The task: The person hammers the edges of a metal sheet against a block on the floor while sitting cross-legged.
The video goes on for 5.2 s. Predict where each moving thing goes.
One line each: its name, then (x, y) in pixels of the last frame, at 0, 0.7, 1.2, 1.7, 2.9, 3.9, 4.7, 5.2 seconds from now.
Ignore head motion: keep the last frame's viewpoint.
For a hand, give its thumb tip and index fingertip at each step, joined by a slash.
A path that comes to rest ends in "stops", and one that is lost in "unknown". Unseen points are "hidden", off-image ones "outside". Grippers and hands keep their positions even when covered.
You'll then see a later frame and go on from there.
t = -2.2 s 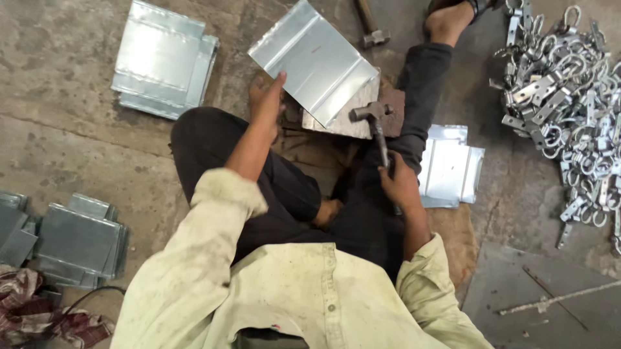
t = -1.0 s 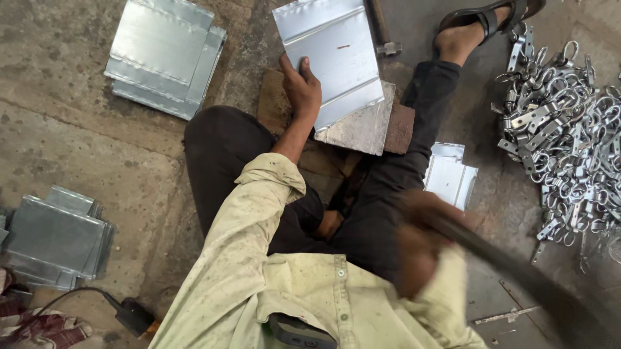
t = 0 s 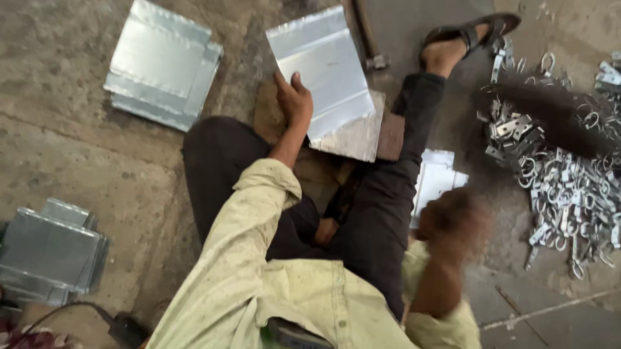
ball-peen hammer with dark handle: (509, 155) (563, 209) (418, 135) (378, 141) (411, 144) (422, 138) (377, 144) (369, 145)
right hand: (464, 211)/(445, 209) (542, 218)/(515, 206) (419, 172)/(406, 184) (390, 166)/(384, 167) (393, 163)/(389, 166) (419, 171)/(405, 184) (384, 171)/(381, 181) (377, 175)/(374, 178)

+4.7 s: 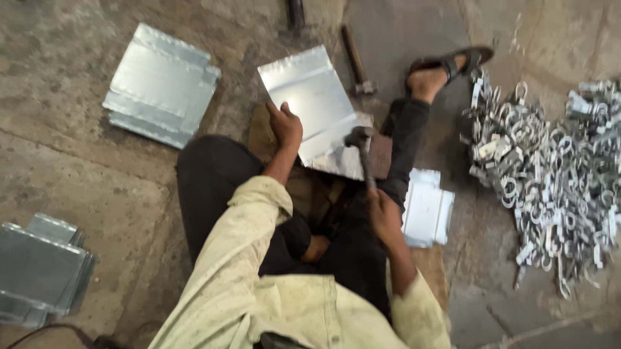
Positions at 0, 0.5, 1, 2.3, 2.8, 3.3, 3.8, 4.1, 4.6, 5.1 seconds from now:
shiny creased metal sheet: (310, 103) (312, 105) (314, 108) (319, 114) (319, 107) (316, 106) (318, 103) (318, 101) (310, 107) (327, 114)
ball-peen hammer with dark handle: (367, 168) (359, 169) (347, 181) (388, 174) (372, 171) (390, 163) (344, 184) (428, 186) (359, 191) (379, 203)
left hand: (284, 103)/(274, 100) (286, 105)/(278, 102) (288, 107)/(279, 102) (293, 108)/(279, 102) (294, 107)/(284, 102) (290, 105)/(281, 101) (292, 104)/(282, 99) (290, 105)/(282, 100) (283, 108)/(272, 104) (304, 144)/(293, 136)
right hand: (374, 193)/(371, 203) (367, 196)/(365, 200) (368, 203)/(369, 204) (379, 206)/(377, 213) (381, 197)/(376, 202) (393, 189)/(386, 201) (359, 209)/(359, 216) (398, 216)/(382, 215) (362, 210)/(352, 220) (375, 215)/(368, 228)

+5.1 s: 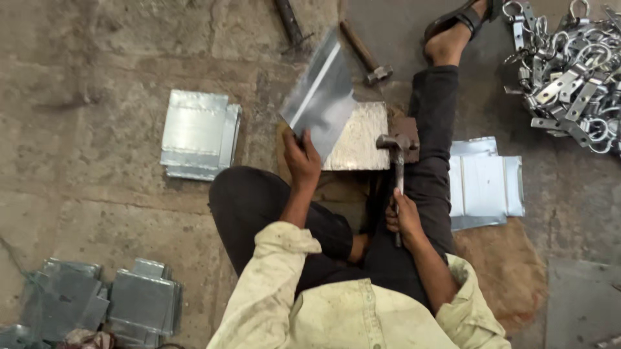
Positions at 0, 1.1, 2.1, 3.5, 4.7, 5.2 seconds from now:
shiny creased metal sheet: (321, 97) (321, 145) (319, 134) (308, 114) stops
ball-peen hammer with dark handle: (399, 176) (388, 170) (387, 171) (450, 154) (408, 113) (374, 133)
left hand: (305, 132)/(293, 126) (287, 125)/(286, 121) (296, 110)/(288, 107) (280, 98)/(254, 97) stops
right hand: (396, 189)/(391, 204) (392, 182)/(377, 197) (388, 183)/(374, 197) (427, 186)/(410, 185) (404, 142)/(396, 158) (379, 151)/(380, 159)

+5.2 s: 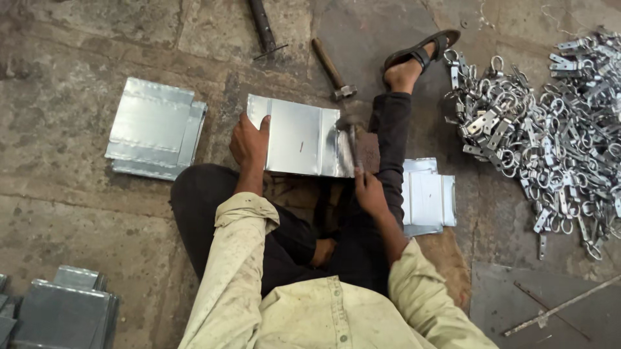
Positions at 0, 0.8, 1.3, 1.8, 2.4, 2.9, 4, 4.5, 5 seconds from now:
shiny creased metal sheet: (294, 137) (290, 134) (315, 118) (320, 138) (305, 116) (306, 119) (305, 116) stops
ball-peen hammer with dark handle: (355, 152) (360, 182) (373, 188) (380, 189) (385, 187) (382, 167) (340, 171) (346, 163) (344, 162)
left hand: (269, 120)/(245, 117) (264, 119)/(241, 116) (292, 151)/(296, 147) (302, 154)/(293, 139) (295, 126)/(271, 115) (296, 129)/(271, 121) (294, 124)/(266, 118) (295, 126)/(268, 119) (287, 118)/(269, 115)
right hand: (360, 168)/(361, 176) (367, 204)/(365, 214) (375, 203)/(367, 216) (381, 200)/(372, 214) (375, 208)/(379, 198) (370, 189)/(386, 169) (338, 186)/(344, 162) (341, 184)/(347, 161) (344, 184)/(349, 159)

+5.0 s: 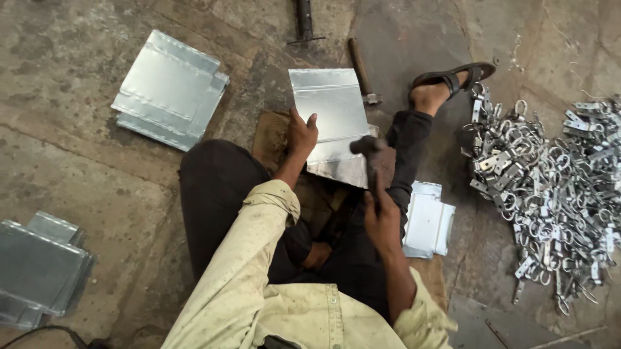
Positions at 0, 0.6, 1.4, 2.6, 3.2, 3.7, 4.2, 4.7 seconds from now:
shiny creased metal sheet: (331, 114) (332, 118) (343, 138) (330, 138) (333, 135) (332, 138) (335, 141) (335, 143)
ball-peen hammer with dark handle: (373, 174) (349, 181) (410, 223) (392, 196) (374, 201) (525, 307) (595, 290) (433, 191)
left hand: (316, 115)/(297, 107) (315, 116)/(296, 107) (322, 172)/(309, 174) (314, 135)/(280, 120) stops
right hand: (367, 196)/(378, 172) (346, 198)/(356, 175) (401, 232)/(412, 217) (388, 223)/(381, 224) (385, 228)/(380, 229) (456, 265)/(437, 240) (515, 283)/(494, 257) (430, 234)/(414, 247)

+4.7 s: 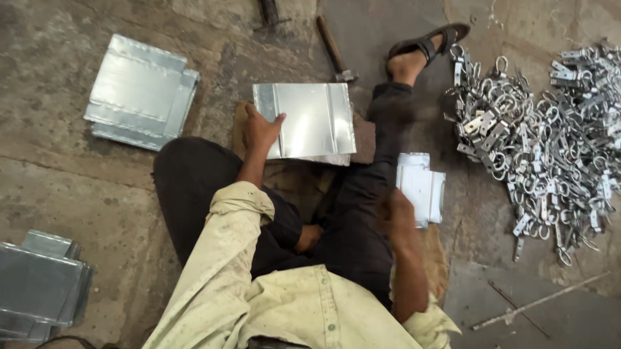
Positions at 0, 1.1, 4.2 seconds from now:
ball-peen hammer with dark handle: (400, 155) (422, 201) (457, 126)
right hand: (400, 196)/(388, 211) (403, 214)/(389, 205) (415, 182)/(414, 181)

